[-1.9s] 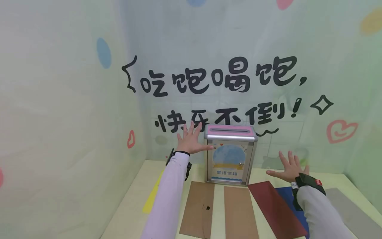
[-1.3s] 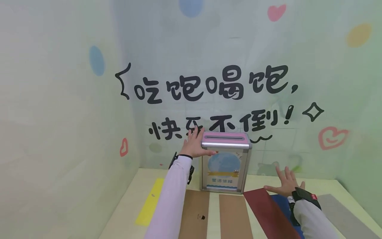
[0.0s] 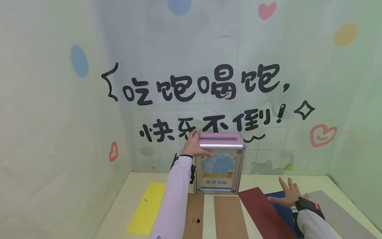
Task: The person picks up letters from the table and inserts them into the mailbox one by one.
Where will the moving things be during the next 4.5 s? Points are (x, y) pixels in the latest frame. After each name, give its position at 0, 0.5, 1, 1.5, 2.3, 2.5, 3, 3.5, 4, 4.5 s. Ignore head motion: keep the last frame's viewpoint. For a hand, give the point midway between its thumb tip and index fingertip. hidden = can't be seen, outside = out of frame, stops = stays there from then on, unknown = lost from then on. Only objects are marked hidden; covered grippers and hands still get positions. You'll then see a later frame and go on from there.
right hand: (269, 185) (271, 188) (267, 192) (265, 196) (258, 200) (257, 203) stops

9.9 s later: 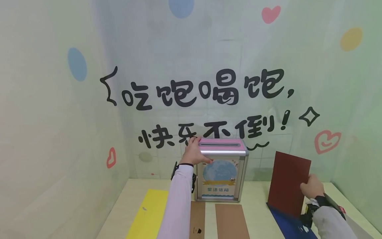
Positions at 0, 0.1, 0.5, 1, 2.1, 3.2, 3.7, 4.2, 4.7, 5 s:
dark red envelope: (288, 184) (289, 180) (290, 173) (294, 162) hidden (278, 104) (263, 102) (250, 103) (241, 106) (235, 108)
right hand: (300, 179) (300, 177) (301, 170) (303, 156) unknown

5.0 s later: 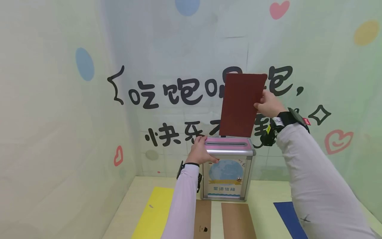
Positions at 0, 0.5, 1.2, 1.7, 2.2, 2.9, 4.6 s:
dark red envelope: (242, 106) (236, 112) (232, 118) (231, 128) (230, 133) (229, 136) hidden
right hand: (250, 100) (244, 107) (240, 111) (239, 121) (237, 128) (237, 133) (311, 157)

